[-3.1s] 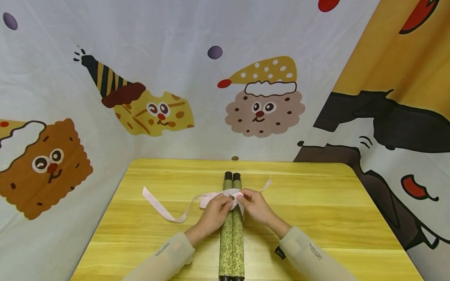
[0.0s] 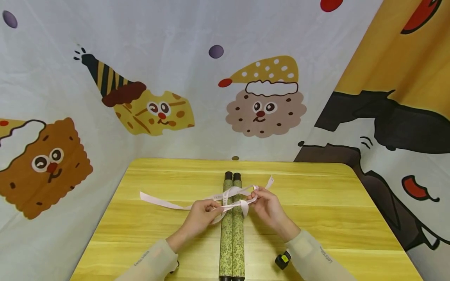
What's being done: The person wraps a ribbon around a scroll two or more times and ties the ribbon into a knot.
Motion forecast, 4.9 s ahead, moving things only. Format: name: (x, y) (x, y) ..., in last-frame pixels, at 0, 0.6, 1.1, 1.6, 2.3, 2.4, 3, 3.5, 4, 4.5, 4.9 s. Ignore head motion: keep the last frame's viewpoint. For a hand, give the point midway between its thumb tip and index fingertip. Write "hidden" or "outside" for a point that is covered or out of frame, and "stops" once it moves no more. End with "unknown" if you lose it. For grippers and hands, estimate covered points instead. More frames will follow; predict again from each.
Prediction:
pale pink ribbon: (232, 203) (232, 205) (233, 208) (233, 210) stops
left hand: (224, 212) (209, 211) (195, 207) (179, 202) (161, 202) (160, 203) (157, 207) (158, 210) (167, 202) (207, 208) (218, 216)
right hand: (257, 192) (274, 191) (290, 191) (308, 191) unknown

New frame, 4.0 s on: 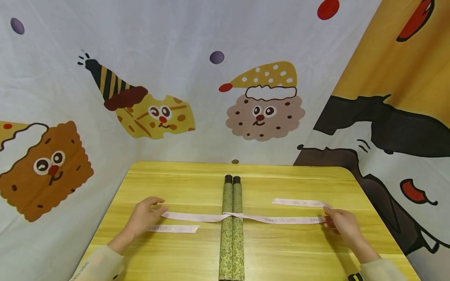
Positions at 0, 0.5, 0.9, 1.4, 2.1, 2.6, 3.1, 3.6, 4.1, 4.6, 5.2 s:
left hand: (167, 205) (207, 211) (218, 219) (217, 223) (208, 225) (213, 217) (223, 204) (225, 205) stops
right hand: (325, 212) (296, 210) (270, 220) (261, 224) (266, 223) (265, 224) (265, 225) (265, 219) (280, 201) (285, 204) (263, 194)

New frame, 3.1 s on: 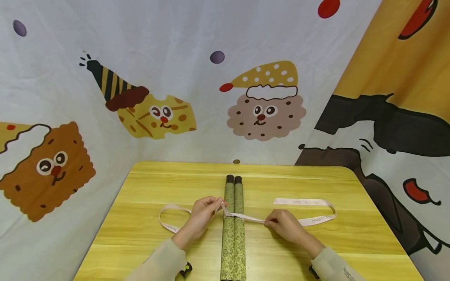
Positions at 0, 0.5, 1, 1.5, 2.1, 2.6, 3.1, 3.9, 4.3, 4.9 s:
right hand: (266, 225) (267, 219) (282, 201) (287, 204) (264, 194) (236, 194) (224, 196) (232, 196) (231, 204) (231, 205)

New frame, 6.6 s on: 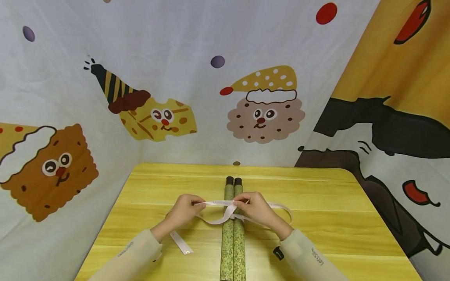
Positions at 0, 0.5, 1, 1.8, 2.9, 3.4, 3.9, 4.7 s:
left hand: (207, 207) (202, 221) (222, 241) (258, 258) (237, 209) (235, 208) stops
right hand: (234, 205) (234, 204) (234, 203) (233, 203) (232, 206) (233, 221) (237, 232) (268, 233)

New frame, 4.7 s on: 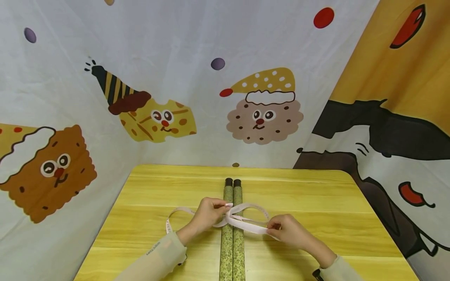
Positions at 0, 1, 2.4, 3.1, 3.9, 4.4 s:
right hand: (267, 233) (299, 232) (253, 229) (239, 229) (257, 223) (248, 228)

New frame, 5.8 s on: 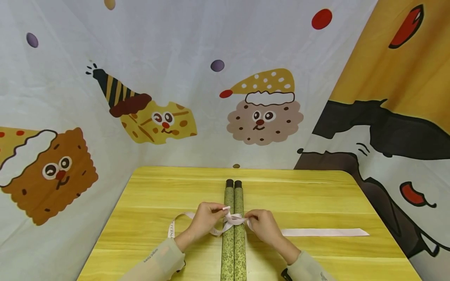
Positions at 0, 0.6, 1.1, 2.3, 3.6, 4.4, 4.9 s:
left hand: (229, 212) (230, 214) (225, 216) (234, 219) (236, 217) (237, 222) (237, 224)
right hand: (249, 219) (245, 215) (249, 215) (242, 220) (236, 218) stops

